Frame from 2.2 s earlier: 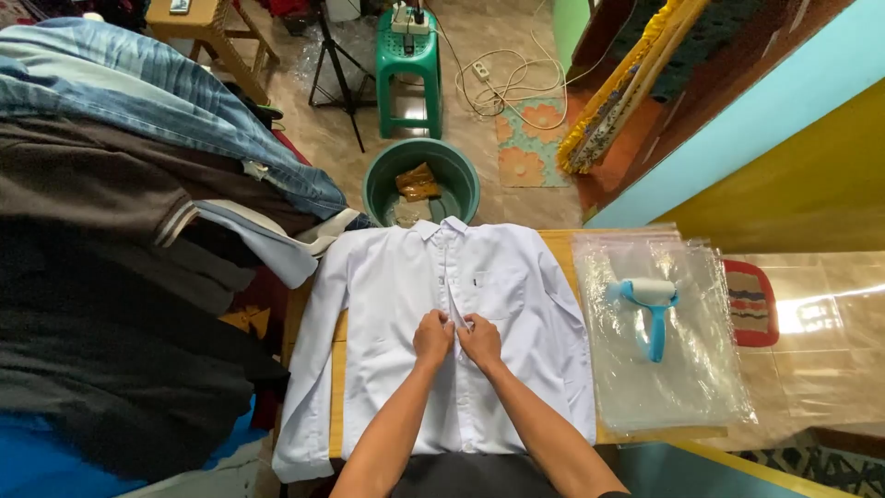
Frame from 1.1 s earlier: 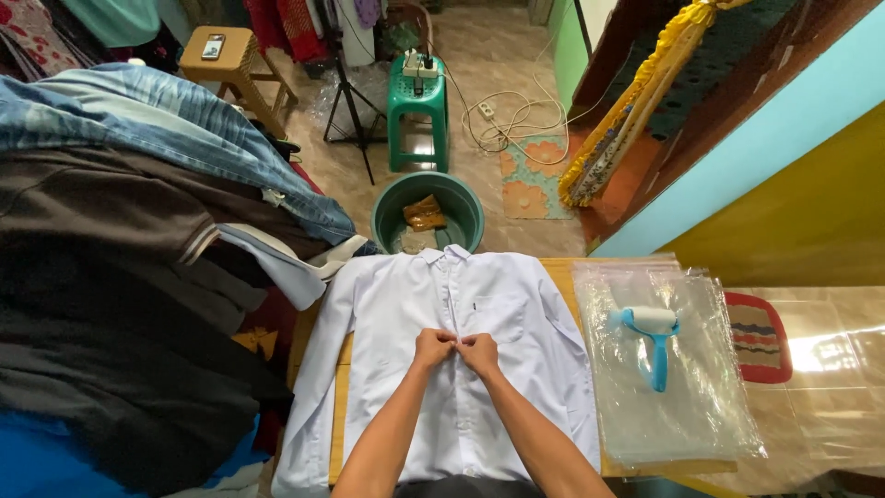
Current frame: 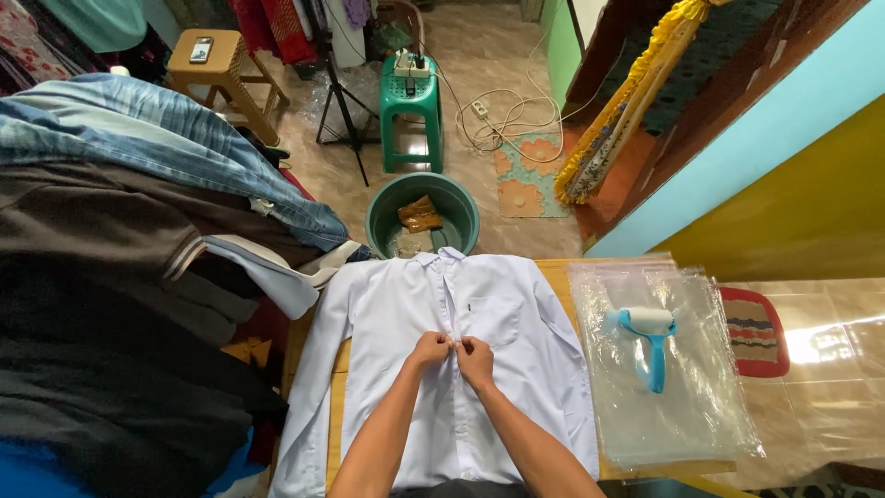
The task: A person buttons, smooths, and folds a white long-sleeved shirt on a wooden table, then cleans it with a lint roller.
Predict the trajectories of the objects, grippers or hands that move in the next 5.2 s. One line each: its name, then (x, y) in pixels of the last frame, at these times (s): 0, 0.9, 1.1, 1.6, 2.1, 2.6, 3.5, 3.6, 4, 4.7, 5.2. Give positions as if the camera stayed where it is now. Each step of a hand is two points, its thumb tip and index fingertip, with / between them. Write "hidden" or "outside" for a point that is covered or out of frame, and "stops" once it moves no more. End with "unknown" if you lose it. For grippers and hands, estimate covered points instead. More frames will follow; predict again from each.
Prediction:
left hand: (453, 342)/(454, 348) (453, 342)/(452, 345) (451, 342)/(450, 346) (452, 341)/(451, 346) (454, 342)/(451, 347) (450, 339)/(441, 354) (448, 337)/(446, 348) (449, 336)/(445, 344) (452, 334)/(443, 332) (427, 390)/(411, 359) (428, 408)/(410, 375)
right hand: (457, 341)/(458, 340) (452, 342)/(457, 343) (450, 342)/(454, 344) (455, 349)/(452, 344) (451, 349)/(453, 345) (451, 344)/(452, 347) (450, 346)/(450, 346) (452, 344)/(451, 345) (456, 344)/(456, 342) (485, 407)/(490, 370) (440, 341)/(453, 333)

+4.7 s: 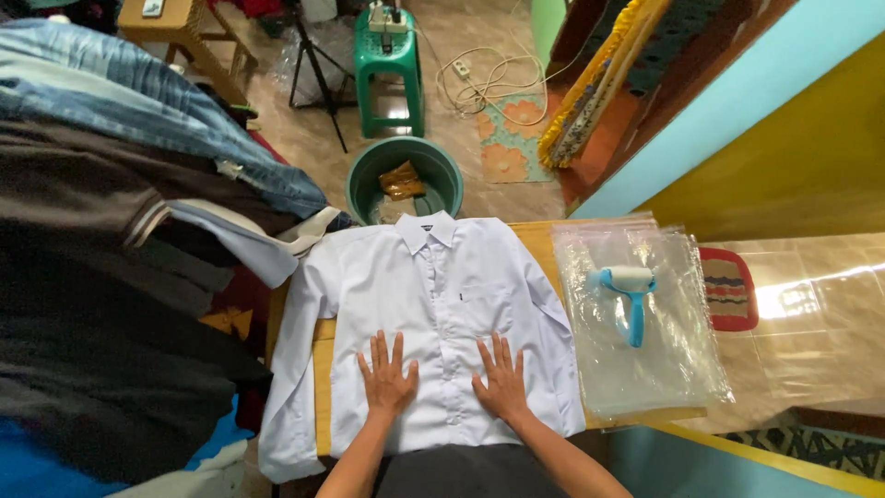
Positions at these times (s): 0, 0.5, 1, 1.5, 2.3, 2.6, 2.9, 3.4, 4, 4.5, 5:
left hand: (416, 361)/(399, 332) (417, 379)/(398, 348) (436, 321)/(437, 311) (435, 317)/(434, 314) (432, 318)/(431, 318) (434, 315)/(434, 313) (433, 316)/(433, 312) (438, 318)/(439, 316) stops
right hand: (473, 375)/(478, 339) (428, 313)/(441, 304) (439, 316)/(441, 318) (437, 315)/(441, 319) (435, 317)/(437, 319) (433, 316)/(436, 318) (438, 312)/(439, 312) (439, 316)/(440, 317) stops

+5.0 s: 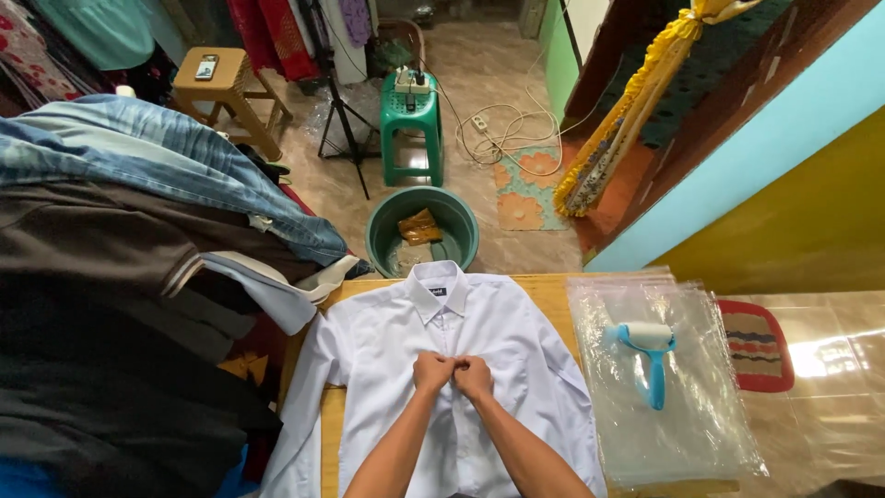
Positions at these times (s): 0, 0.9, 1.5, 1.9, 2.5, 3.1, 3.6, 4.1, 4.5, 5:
left hand: (454, 360)/(451, 365) (447, 365)/(448, 359) (448, 361)/(446, 360) (447, 361)/(445, 357) (442, 363)/(425, 337) (433, 409)/(416, 377) (447, 402)/(437, 374) (453, 359)/(459, 343) (454, 354)/(458, 340) (455, 353)/(457, 352)
right hand: (453, 367)/(449, 364) (455, 370)/(452, 371) (450, 366)/(451, 368) (450, 367)/(450, 370) (463, 364)/(466, 361) (486, 415)/(493, 380) (467, 375)/(469, 370) (465, 346)/(471, 349) (458, 349)/(464, 352) (460, 354)/(461, 355)

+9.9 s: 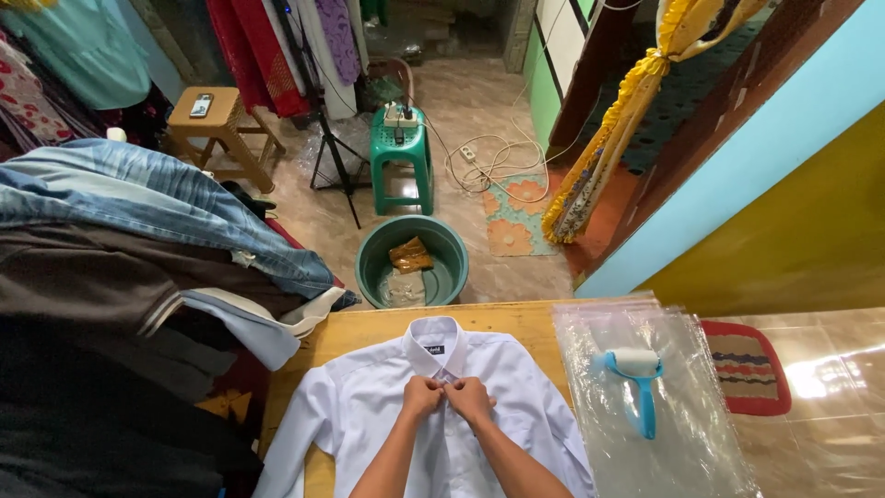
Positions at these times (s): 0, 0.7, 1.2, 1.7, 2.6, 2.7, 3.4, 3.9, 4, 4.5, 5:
left hand: (442, 390)/(444, 393) (442, 389)/(446, 390) (444, 388)/(448, 390) (442, 392)/(450, 389) (441, 386)/(443, 388) (442, 385)/(444, 387) (427, 391)/(418, 377) (407, 413)/(384, 385) (404, 410)/(384, 384) (370, 416)/(340, 389) (350, 396)/(314, 372)
right hand: (449, 387)/(451, 398) (448, 390)/(457, 403) (449, 387)/(448, 397) (455, 393)/(452, 402) (445, 393)/(447, 394) (448, 393)/(448, 393) (442, 396)/(451, 396) (448, 386)/(455, 393) (450, 387)/(454, 385) (492, 401)/(516, 374) (515, 385)/(528, 362)

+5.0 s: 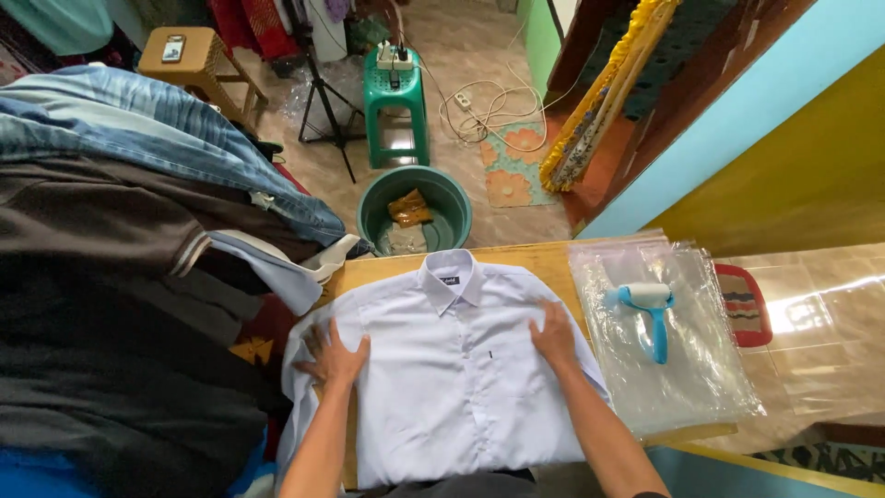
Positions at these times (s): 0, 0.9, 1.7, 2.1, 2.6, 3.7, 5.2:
white long-sleeved shirt: (456, 373) (466, 374) (457, 376) (450, 357) (442, 355) (422, 371) (441, 393)
left hand: (369, 336)/(331, 315) (432, 405)/(407, 378) (482, 395)/(462, 361) (456, 328)/(432, 300) (440, 310)/(417, 275) (482, 371)/(499, 374) (488, 353)/(441, 334)
right hand: (529, 320)/(540, 298) (544, 367)/(557, 342) (539, 328)/(545, 333) (548, 372)/(562, 346) (585, 372)/(585, 373) (513, 405)/(506, 394) (520, 350)/(515, 350)

